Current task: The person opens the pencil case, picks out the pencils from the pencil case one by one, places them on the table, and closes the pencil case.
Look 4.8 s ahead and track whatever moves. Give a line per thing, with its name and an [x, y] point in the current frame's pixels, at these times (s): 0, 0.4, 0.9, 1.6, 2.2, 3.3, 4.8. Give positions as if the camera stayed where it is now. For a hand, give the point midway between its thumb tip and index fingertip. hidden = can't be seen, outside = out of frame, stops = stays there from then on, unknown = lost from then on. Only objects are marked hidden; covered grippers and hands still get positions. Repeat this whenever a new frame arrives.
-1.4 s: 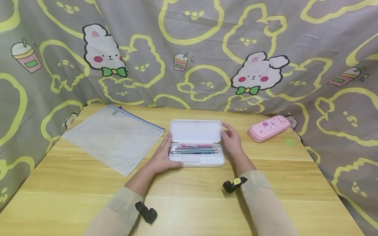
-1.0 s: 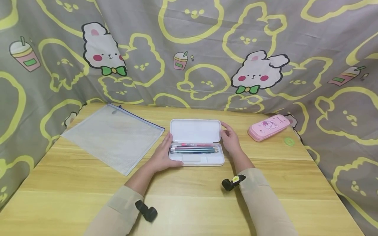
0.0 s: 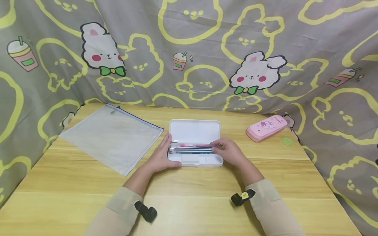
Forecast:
black pencil: hidden [194, 148] [196, 147] [221, 145] [259, 152] stops
right hand: [212, 148] [211, 150] [211, 149] [239, 149] [277, 158] [278, 154] [207, 150]

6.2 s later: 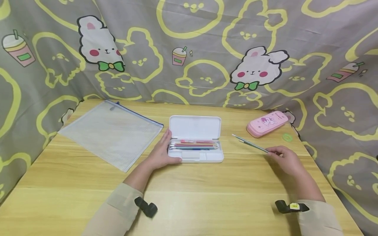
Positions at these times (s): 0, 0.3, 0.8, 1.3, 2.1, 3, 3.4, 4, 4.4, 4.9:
light green pencil: [253, 145] [258, 149] [257, 151] [257, 152] [260, 157] stops
red pencil: hidden [194, 145] [194, 145] [194, 145] [194, 145] [193, 145] [193, 145] [198, 142] [222, 139] [249, 149]
right hand: [269, 152] [274, 156] [274, 159] [272, 157] [221, 144] [206, 147] [206, 148] [213, 146] [236, 143] [264, 155]

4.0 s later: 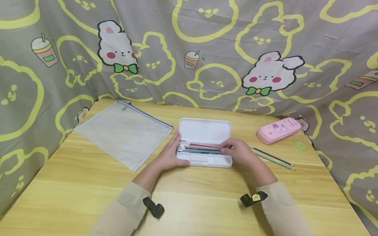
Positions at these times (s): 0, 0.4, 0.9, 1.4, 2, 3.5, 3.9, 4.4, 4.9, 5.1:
red pencil: [208, 145] [232, 143] [260, 155] [266, 162] [262, 163] stops
teal pencil: hidden hidden hidden hidden hidden [201, 148] [208, 146] [232, 149] [258, 160] [263, 164]
right hand: [222, 149] [246, 148] [275, 162] [279, 169] [260, 156] [217, 151] [225, 150] [252, 154] [277, 168] [282, 171]

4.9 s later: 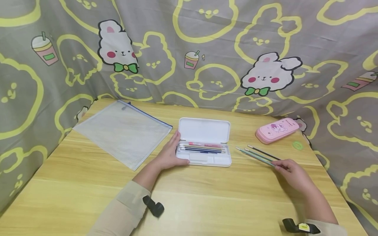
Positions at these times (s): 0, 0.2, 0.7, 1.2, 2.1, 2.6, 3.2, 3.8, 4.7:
teal pencil: [259, 158] [263, 162] [265, 164] [268, 165] stops
yellow pencil: hidden hidden hidden hidden [202, 147] [202, 146] [202, 146] [203, 146] [237, 149]
right hand: [275, 167] [280, 171] [282, 173] [267, 162] [220, 150] [219, 151] [218, 152] [217, 151] [255, 157]

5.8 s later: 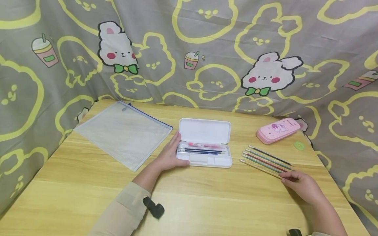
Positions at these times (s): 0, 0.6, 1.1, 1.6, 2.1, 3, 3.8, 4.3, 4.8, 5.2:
yellow pencil: [264, 170] [272, 174] stops
dark gray pencil: hidden hidden hidden [202, 149] [202, 149] [205, 147] [239, 149] [264, 166] [269, 176] [269, 176]
right hand: [282, 180] [279, 175] [248, 156] [222, 150] [217, 151] [219, 151] [257, 157] [281, 175] [286, 184] [285, 185]

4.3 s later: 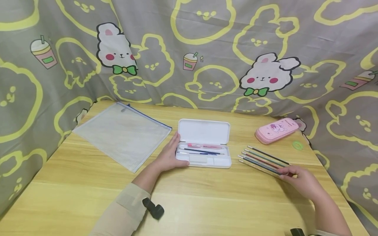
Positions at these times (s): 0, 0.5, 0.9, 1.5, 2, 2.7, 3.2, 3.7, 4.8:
dark gray pencil: [262, 165] [267, 175] [267, 175] [277, 181] stops
dark blue pencil: [202, 151] [202, 151] [202, 151] [202, 151] [202, 151] [202, 151] [202, 151] [203, 149] [243, 157]
right hand: [280, 175] [285, 184] [284, 184] [273, 172] [236, 152] [216, 153] [216, 153] [216, 152] [259, 164]

